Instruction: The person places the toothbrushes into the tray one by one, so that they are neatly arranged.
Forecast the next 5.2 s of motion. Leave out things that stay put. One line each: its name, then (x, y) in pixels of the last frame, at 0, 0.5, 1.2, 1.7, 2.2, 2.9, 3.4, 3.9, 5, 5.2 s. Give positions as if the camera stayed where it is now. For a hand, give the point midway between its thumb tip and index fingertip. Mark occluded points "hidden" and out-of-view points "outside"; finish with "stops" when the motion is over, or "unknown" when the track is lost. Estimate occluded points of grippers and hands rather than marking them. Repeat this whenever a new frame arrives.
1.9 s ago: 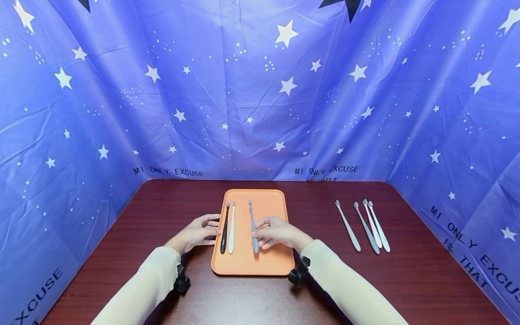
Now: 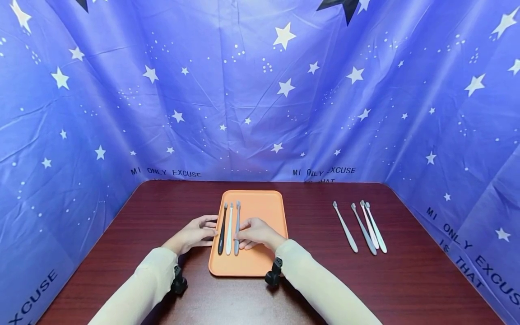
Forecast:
right hand: (239, 235) (239, 234) (239, 234) (240, 234) (242, 234) (254, 227) (275, 220) (306, 218) (353, 226) (354, 227)

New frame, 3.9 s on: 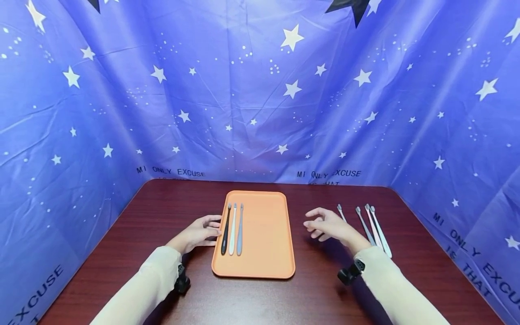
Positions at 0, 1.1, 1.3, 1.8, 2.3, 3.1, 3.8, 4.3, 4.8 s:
pale gray toothbrush: (344, 218) (344, 218) (349, 230) (352, 231) (352, 230) (347, 230) (346, 226) (339, 223) (325, 221)
right hand: (310, 220) (358, 230) (359, 230) (356, 234) (355, 234) (351, 235) (349, 232) (340, 228) (326, 225)

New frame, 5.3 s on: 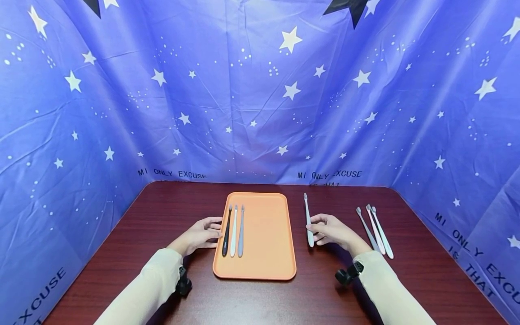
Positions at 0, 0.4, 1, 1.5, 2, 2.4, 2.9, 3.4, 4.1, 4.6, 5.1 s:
pale gray toothbrush: (309, 220) (296, 220) (277, 224) (264, 230) (254, 231) (250, 232) stops
right hand: (312, 225) (299, 225) (281, 229) (267, 234) (256, 237) (252, 236) stops

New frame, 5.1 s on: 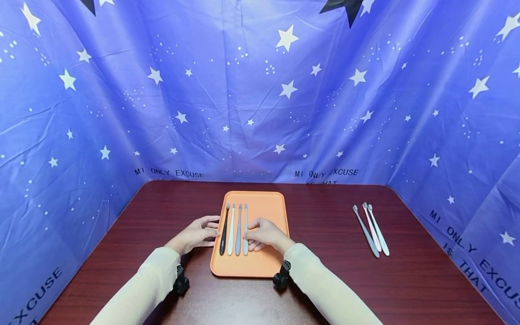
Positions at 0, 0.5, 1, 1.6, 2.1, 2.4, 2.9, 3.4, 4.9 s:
right hand: (248, 233) (249, 234) (254, 233) (270, 226) (288, 224) (301, 223) (321, 223) (351, 224) (372, 234)

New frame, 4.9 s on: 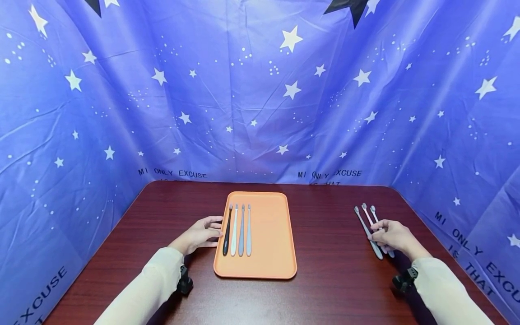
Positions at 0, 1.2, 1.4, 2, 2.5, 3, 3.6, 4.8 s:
darker gray toothbrush: (368, 232) (363, 235) (362, 234) (363, 232) (357, 231) (342, 227) (313, 223) (278, 225)
right hand: (376, 235) (368, 241) (369, 241) (368, 237) (358, 234) (343, 231) (316, 227) (280, 228)

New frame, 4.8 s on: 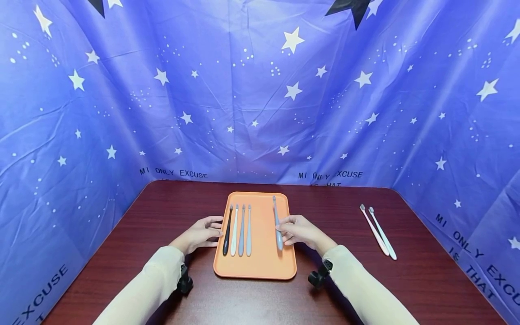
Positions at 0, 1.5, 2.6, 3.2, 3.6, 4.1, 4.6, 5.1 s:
darker gray toothbrush: (278, 224) (258, 231) stops
right hand: (280, 228) (260, 236) (259, 234) (260, 234) (260, 234) (263, 232) (269, 230) (282, 227)

